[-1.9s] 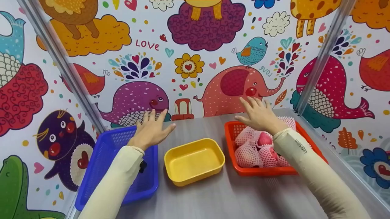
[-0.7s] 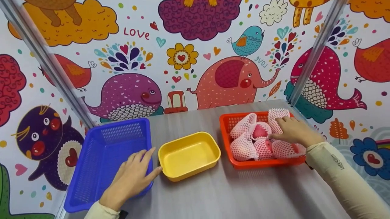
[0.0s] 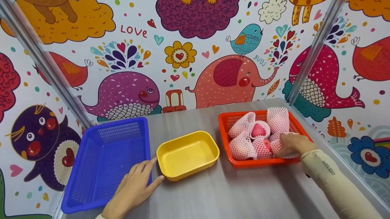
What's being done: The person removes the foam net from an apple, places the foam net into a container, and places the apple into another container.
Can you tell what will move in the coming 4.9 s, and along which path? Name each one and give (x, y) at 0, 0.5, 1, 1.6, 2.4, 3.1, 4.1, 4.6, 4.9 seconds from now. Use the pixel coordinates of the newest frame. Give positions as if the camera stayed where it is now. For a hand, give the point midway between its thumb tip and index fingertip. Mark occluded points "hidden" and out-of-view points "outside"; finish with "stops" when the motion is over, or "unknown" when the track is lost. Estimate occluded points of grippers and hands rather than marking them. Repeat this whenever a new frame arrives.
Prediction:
red-yellow apple: (282, 147) (280, 141) (262, 139) (227, 163) (210, 194) (210, 196) (210, 189) (209, 189) (206, 192)
white foam net: (282, 147) (281, 142) (261, 138) (227, 164) (210, 195) (210, 197) (211, 189) (211, 189) (208, 193)
left hand: (161, 170) (163, 170) (164, 171) (167, 174) (176, 180) (182, 188) (203, 190) (201, 188) (207, 195)
right hand: (277, 153) (275, 143) (256, 141) (223, 166) (207, 197) (208, 199) (207, 191) (205, 191) (201, 194)

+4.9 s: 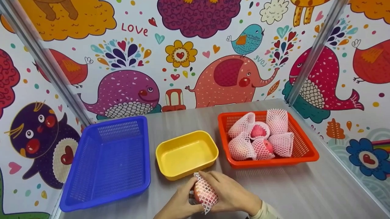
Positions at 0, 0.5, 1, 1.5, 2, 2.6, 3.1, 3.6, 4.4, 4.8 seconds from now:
red-yellow apple: (205, 192) (202, 187) (197, 188) (188, 193) (185, 201) (187, 204) (187, 204) (188, 205) (165, 175) (141, 137)
white foam net: (207, 193) (206, 188) (203, 188) (208, 182) (199, 153) (196, 156) (197, 153) stops
left hand: (205, 195) (202, 190) (198, 192) (189, 193) (185, 202) (187, 204) (188, 205) (189, 204) (168, 177) (143, 138)
right hand: (200, 194) (208, 188) (212, 189) (223, 179) (213, 152) (207, 154) (209, 156) (218, 167) (227, 178) (229, 181)

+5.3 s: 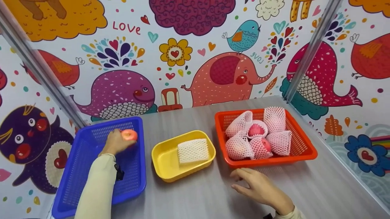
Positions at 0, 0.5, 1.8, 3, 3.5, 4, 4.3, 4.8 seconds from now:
red apple: (278, 142) (278, 142) (278, 142) (278, 142) (279, 140) (280, 138) (281, 137) (261, 142)
white foam net: (280, 142) (280, 142) (280, 142) (280, 142) (280, 141) (281, 139) (281, 137) (260, 142)
left hand: (128, 140) (130, 144) (183, 196) (184, 205) (185, 209) (186, 210) stops
right hand: (230, 186) (231, 188) (224, 190) (277, 136) unknown

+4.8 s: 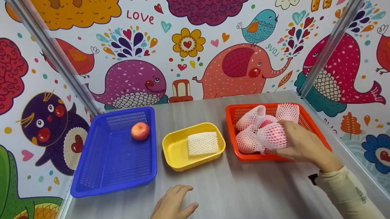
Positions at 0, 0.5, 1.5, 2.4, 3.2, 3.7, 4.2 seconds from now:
red apple: (274, 136) (239, 164) (214, 194) (214, 191) (210, 192) (203, 192) (197, 190)
white foam net: (272, 136) (237, 165) (213, 196) (214, 192) (211, 195) (208, 193) (217, 187)
left hand: (196, 200) (195, 200) (195, 201) (199, 197) (204, 197) (201, 197) (200, 192)
right hand: (274, 140) (238, 168) (214, 198) (216, 194) (212, 196) (213, 193) (227, 186)

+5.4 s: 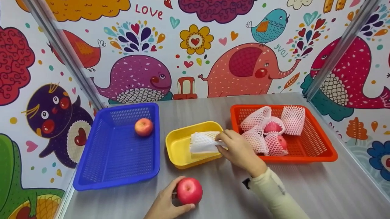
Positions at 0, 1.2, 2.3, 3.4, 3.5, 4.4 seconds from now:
red apple: (190, 191) (194, 192) (167, 165) (124, 129) stops
white foam net: (205, 144) (204, 152) stops
left hand: (190, 191) (194, 193) (169, 166) (122, 132) (122, 133) (153, 146)
right hand: (217, 147) (219, 160) (231, 177) (238, 182) (238, 182) (238, 185)

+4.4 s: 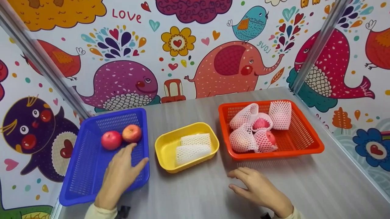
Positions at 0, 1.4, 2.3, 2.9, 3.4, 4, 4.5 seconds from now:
apple in white foam net: (243, 140) (243, 140) (240, 140) (240, 134) (238, 137) (220, 165) (206, 192)
left hand: (141, 153) (160, 182) (166, 188) (168, 189) (171, 189) (174, 190) (177, 193)
right hand: (228, 185) (232, 138) (238, 142) (238, 137) (239, 140) (219, 168) (206, 194)

